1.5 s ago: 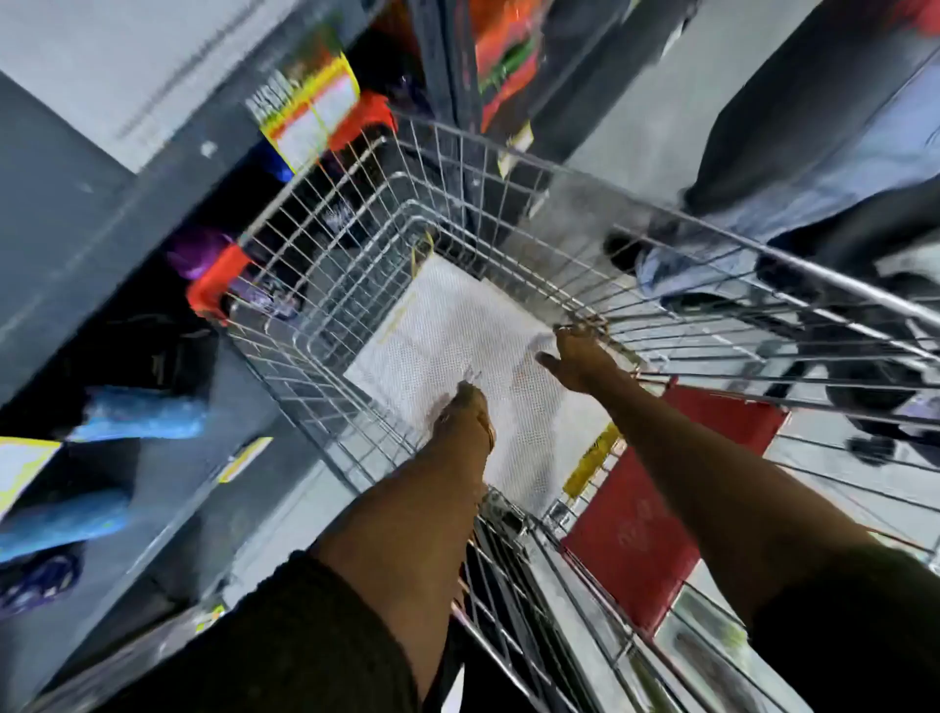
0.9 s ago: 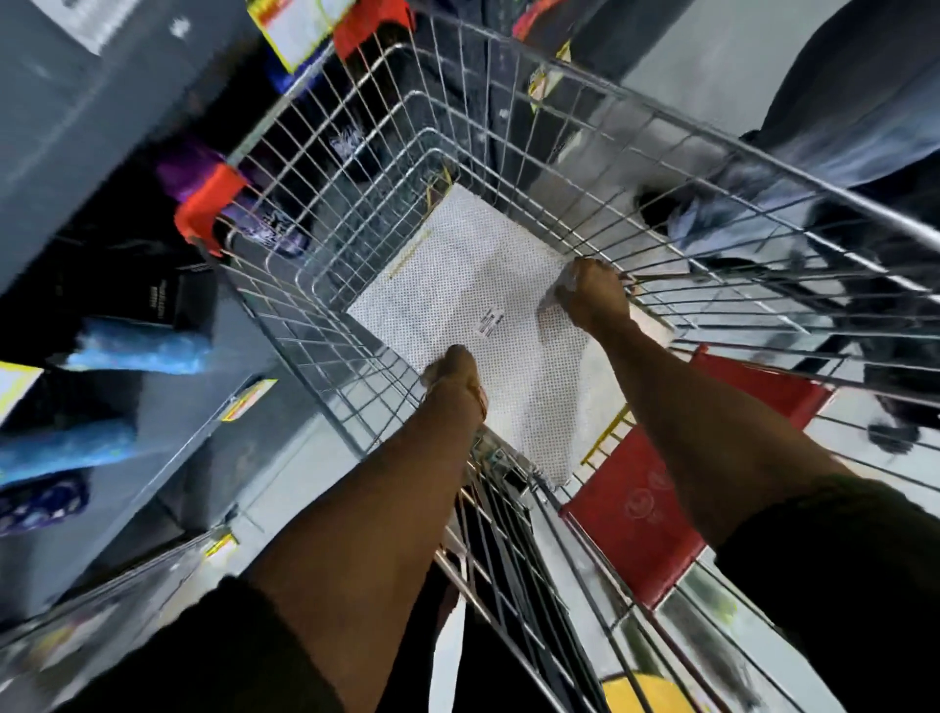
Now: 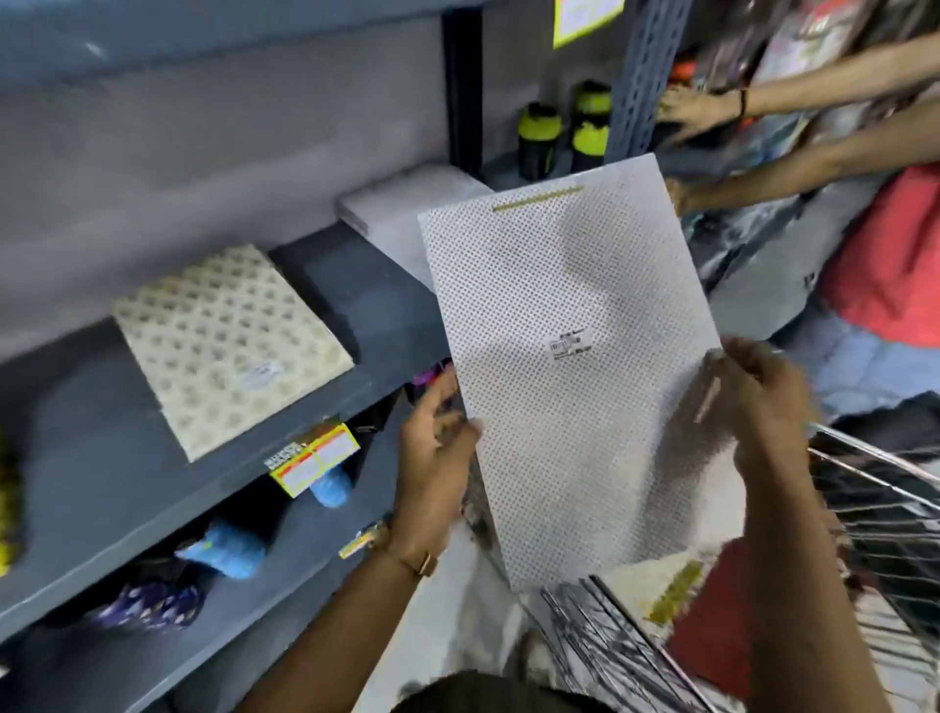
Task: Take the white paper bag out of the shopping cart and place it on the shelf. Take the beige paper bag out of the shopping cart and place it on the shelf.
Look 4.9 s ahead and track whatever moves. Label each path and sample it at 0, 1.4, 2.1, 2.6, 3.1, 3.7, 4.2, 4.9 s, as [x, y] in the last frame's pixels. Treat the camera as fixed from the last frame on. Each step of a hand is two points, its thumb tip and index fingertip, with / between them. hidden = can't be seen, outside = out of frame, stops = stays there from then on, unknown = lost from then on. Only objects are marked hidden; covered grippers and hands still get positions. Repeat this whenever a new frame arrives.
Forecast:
white dotted paper bag: [576, 368] [471, 232] [459, 232] stops
beige patterned paper bag: [654, 581] [654, 581] [654, 581] [654, 581] [581, 522] [597, 467] [457, 327] [211, 284]
left hand: [476, 427]/[471, 366] [450, 252]/[398, 233] [436, 248]/[394, 238] [603, 411]/[571, 406] [591, 533]/[589, 551] [586, 456]/[578, 444] [386, 399]/[338, 354] [132, 343]/[56, 290]
right hand: [717, 354]/[707, 336] [514, 199]/[519, 184] [513, 205]/[516, 191] [620, 375]/[616, 365] [646, 493]/[654, 498] [678, 448]/[675, 443] [569, 374]/[558, 331] [292, 281]/[262, 249]

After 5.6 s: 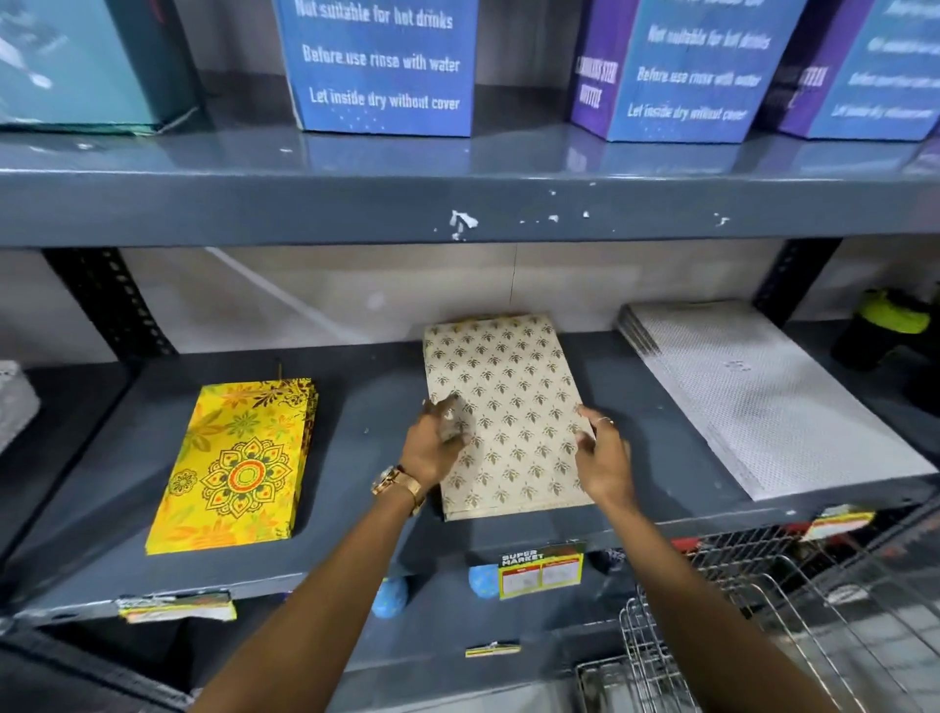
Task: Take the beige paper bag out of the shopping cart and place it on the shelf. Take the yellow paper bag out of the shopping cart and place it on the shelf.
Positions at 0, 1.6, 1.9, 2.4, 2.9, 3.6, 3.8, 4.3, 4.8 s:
yellow floral paper bag: hidden outside outside outside [674, 479] [242, 439] [227, 451] [234, 458] [235, 442]
left hand: [469, 435]/[457, 395] outside outside outside/[826, 681] [567, 529]/[580, 466] [175, 511]/[176, 463] [153, 509]/[166, 467] [184, 565]/[188, 489] [176, 546]/[187, 471]
right hand: [589, 442]/[579, 410] outside outside outside [727, 547]/[706, 513] [304, 465]/[296, 448] [282, 464]/[282, 442] [253, 557]/[303, 455] [293, 495]/[301, 440]

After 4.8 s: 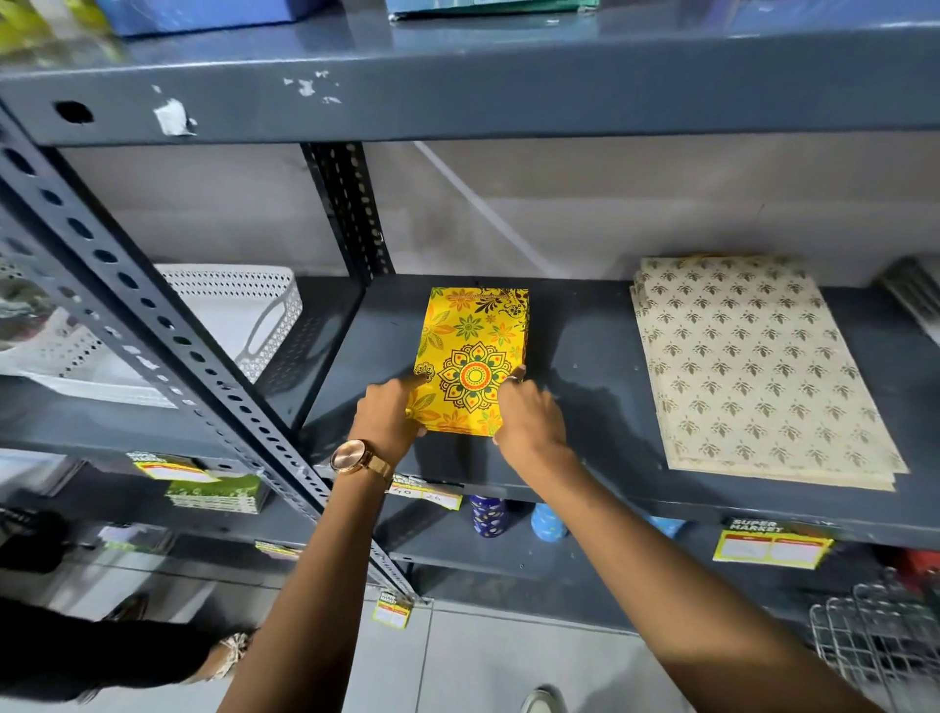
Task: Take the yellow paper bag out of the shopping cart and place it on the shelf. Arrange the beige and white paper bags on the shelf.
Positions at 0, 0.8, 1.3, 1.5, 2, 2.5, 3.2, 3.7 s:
white dotted paper bag: [921, 291] [921, 291] [921, 291] [921, 291] [921, 291] outside outside outside
left hand: [422, 439]/[427, 378] [703, 490]/[674, 416] [708, 475]/[698, 425] [700, 478]/[690, 428] [754, 473]/[723, 415] outside outside outside
right hand: [520, 416]/[527, 365] [842, 486]/[866, 370] [862, 506]/[881, 417] [851, 504]/[885, 445] [869, 507]/[902, 459] outside outside outside

